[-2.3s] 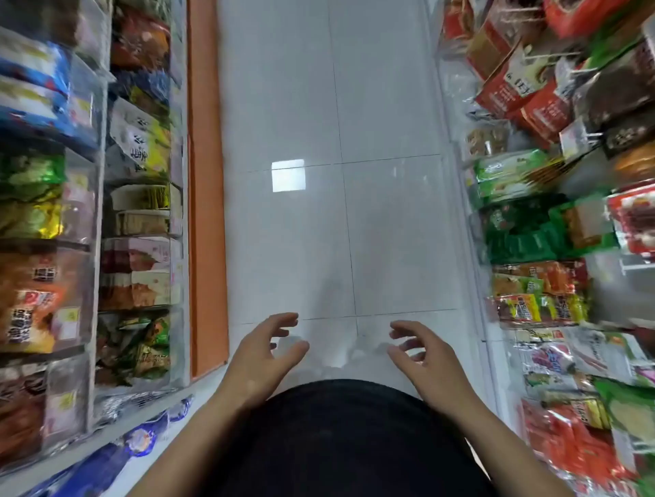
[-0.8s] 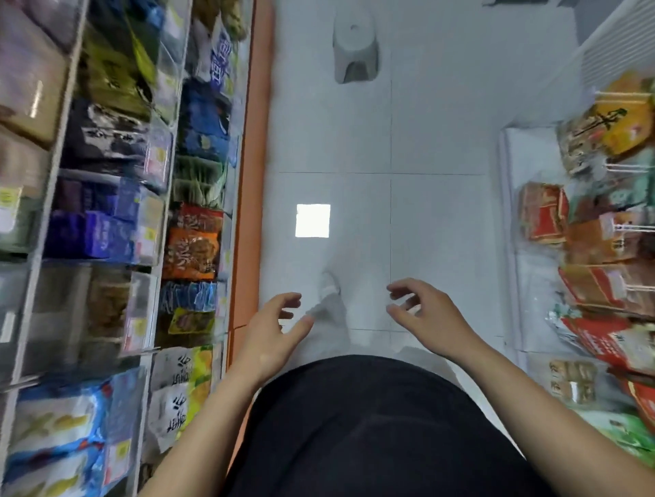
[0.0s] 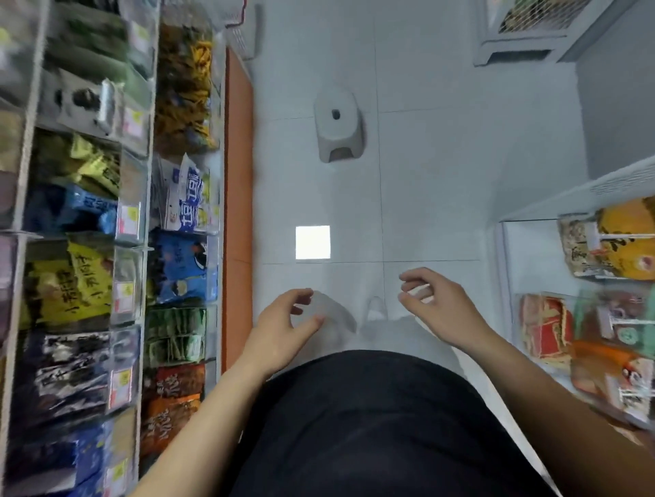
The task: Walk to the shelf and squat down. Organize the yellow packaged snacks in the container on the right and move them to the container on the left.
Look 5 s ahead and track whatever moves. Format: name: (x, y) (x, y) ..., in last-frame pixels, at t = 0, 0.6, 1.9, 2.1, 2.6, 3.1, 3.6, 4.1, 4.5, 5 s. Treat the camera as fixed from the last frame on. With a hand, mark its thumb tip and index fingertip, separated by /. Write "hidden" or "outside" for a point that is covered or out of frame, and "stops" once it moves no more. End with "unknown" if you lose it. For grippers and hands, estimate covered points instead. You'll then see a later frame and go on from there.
left hand: (322, 312)/(313, 289) (302, 53)/(300, 61) outside outside/(170, 12) (196, 83)/(183, 93) (205, 91)/(193, 94) (199, 85)/(186, 83) (194, 49)/(164, 49) (179, 50)/(162, 47) (193, 89)/(176, 97)
right hand: (400, 294)/(399, 280) (374, 101)/(374, 94) outside outside (194, 73)/(185, 76) (197, 74)/(191, 78) (197, 71)/(187, 71) (169, 53)/(161, 49) (165, 48)/(160, 53) (194, 67)/(180, 66)

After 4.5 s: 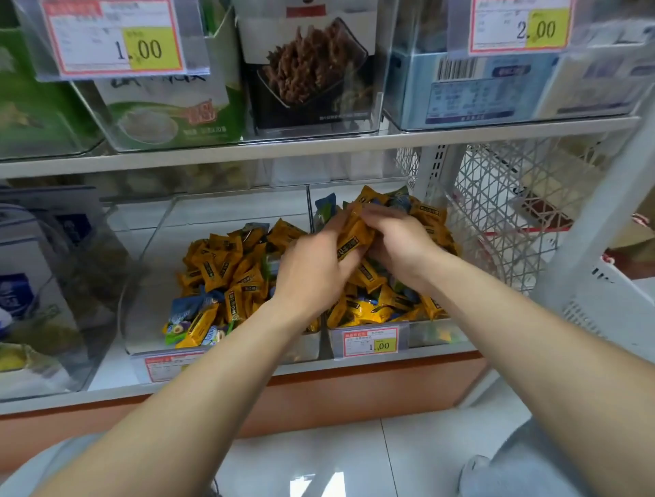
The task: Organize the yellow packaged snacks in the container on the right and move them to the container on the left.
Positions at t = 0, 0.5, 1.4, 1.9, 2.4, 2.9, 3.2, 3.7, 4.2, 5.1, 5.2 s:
yellow snack packet: hidden hidden hidden (386, 289) (358, 240) hidden hidden hidden hidden hidden hidden
yellow snack packet: hidden hidden (436, 265) (427, 281) (408, 246) (275, 236) hidden hidden hidden hidden hidden
left hand: (363, 240)/(352, 203) (287, 290)/(266, 258) (418, 340)/(394, 302) (408, 298)/(400, 289) (389, 237)/(376, 229) (270, 253)/(257, 253) (316, 287)/(305, 263) (331, 283)/(314, 251) (332, 296)/(325, 250) (296, 305)/(296, 293) (296, 307)/(297, 294)
right hand: (360, 212)/(345, 207) (349, 283)/(344, 253) (431, 265)/(428, 261) (421, 300)/(416, 263) (398, 258)/(396, 245) (265, 250)/(268, 223) (327, 253)/(323, 245) (341, 244)/(339, 247) (327, 318)/(329, 297) (347, 342)/(339, 327) (350, 345)/(331, 326)

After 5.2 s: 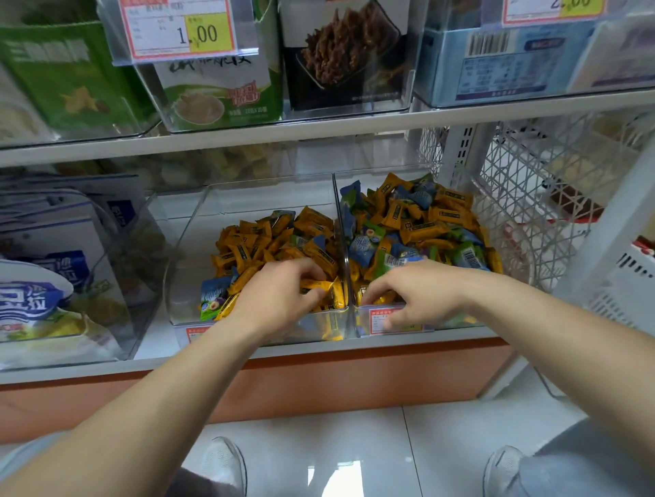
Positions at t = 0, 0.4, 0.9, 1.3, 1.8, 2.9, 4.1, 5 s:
pair of yellow snack packets: hidden hidden (383, 292) (383, 236) (327, 220) hidden hidden hidden
yellow snack packet: hidden hidden hidden hidden hidden (371, 225) (317, 264) hidden
yellow snack packet: hidden hidden hidden hidden hidden hidden (364, 276) (315, 232)
left hand: (324, 286)/(324, 274) (331, 289)/(332, 276) (337, 292)/(339, 290) (345, 253)/(344, 217) (318, 226)/(316, 200) (378, 237)/(369, 207) (323, 268)/(317, 249) (253, 269)/(246, 271)
right hand: (376, 322)/(357, 305) (369, 335)/(356, 306) (370, 315)/(357, 302) (376, 246)/(369, 226) (324, 231)/(316, 214) (377, 218)/(381, 210) (358, 284)/(358, 265) (303, 237)/(294, 219)

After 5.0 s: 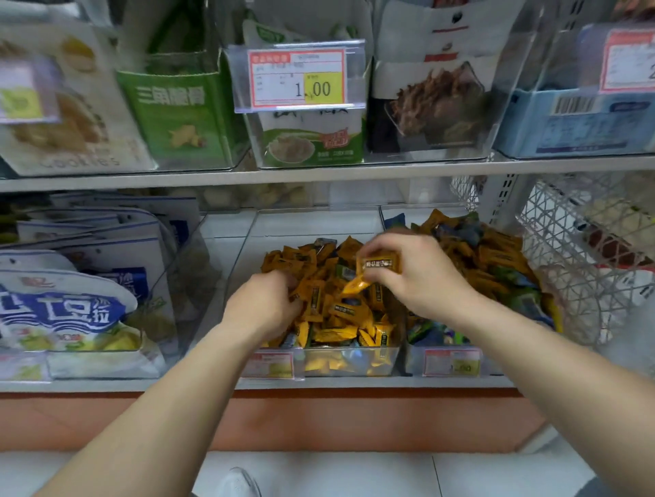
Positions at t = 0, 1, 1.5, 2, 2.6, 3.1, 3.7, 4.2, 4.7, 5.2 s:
blue and green snack packet: hidden (340, 272) (341, 287) (328, 279) hidden hidden (341, 258) (466, 241) hidden hidden
blue and green snack packet: hidden hidden hidden (284, 318) (216, 268) (212, 271) (291, 271) (430, 248) hidden hidden
left hand: (304, 297)/(296, 298) (305, 331)/(310, 338) (308, 368)/(298, 339) (296, 329)/(291, 307) (232, 274)/(219, 255) (220, 278)/(211, 263) (298, 267)/(291, 242) (441, 250)/(432, 214) (352, 333)/(350, 316) (344, 331)/(348, 324)
right hand: (361, 270)/(354, 252) (344, 269)/(339, 260) (342, 286)/(337, 277) (331, 276)/(330, 266) (264, 247)/(255, 240) (246, 320)/(251, 297) (345, 261)/(340, 242) (464, 235)/(463, 214) (366, 306)/(359, 294) (368, 308)/(362, 301)

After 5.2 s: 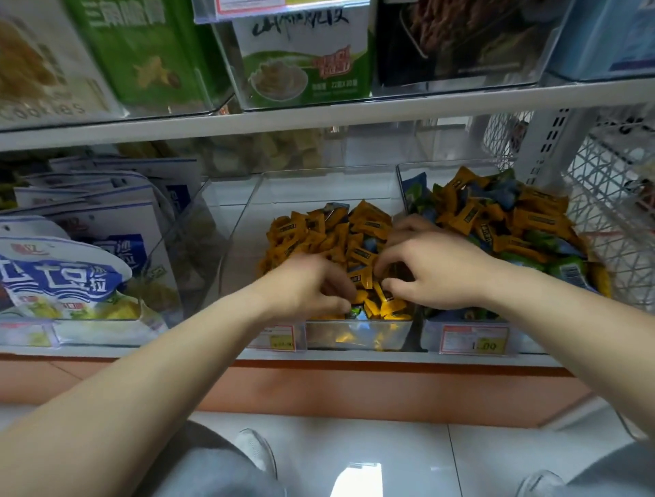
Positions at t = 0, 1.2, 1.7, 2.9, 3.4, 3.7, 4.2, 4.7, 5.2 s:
blue and green snack packet: hidden hidden hidden (343, 227) (348, 228) (340, 208) (399, 207) (479, 225) hidden
blue and green snack packet: hidden hidden hidden hidden (372, 248) (372, 228) (424, 234) hidden hidden
left hand: (352, 304)/(357, 296) (385, 248)/(388, 225) (327, 268)/(343, 231) (352, 240)/(345, 210) (360, 242)/(356, 226) (360, 217)/(353, 205) (419, 218)/(397, 191) (373, 274)/(374, 268) (382, 287)/(383, 271)
right hand: (379, 279)/(373, 271) (442, 190)/(441, 193) (436, 216)/(440, 222) (394, 251)/(385, 235) (393, 251)/(384, 234) (378, 209)/(376, 183) (414, 185)/(399, 200) (467, 239)/(476, 209) (402, 246)/(393, 227)

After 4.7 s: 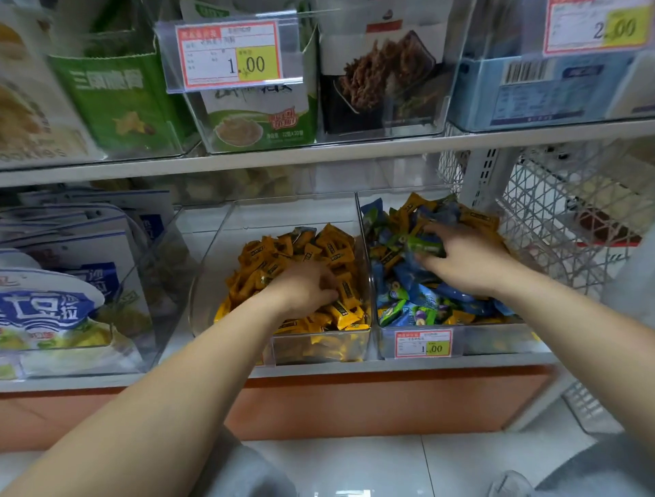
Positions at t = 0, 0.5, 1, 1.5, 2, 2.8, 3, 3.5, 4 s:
left hand: (337, 291)/(338, 285) (344, 302)/(346, 287) (329, 246)/(332, 242) (314, 287)/(305, 257) (291, 288)/(285, 283) (297, 292)/(301, 282) (301, 288)/(289, 246) (232, 245)/(219, 235) (233, 254)/(220, 245)
right hand: (415, 256)/(422, 229) (357, 264)/(351, 247) (336, 240)/(331, 234) (369, 240)/(371, 244) (299, 270)/(305, 266) (302, 282)/(299, 275) (294, 254)/(296, 243) (292, 245)/(292, 225) (285, 252)/(295, 250)

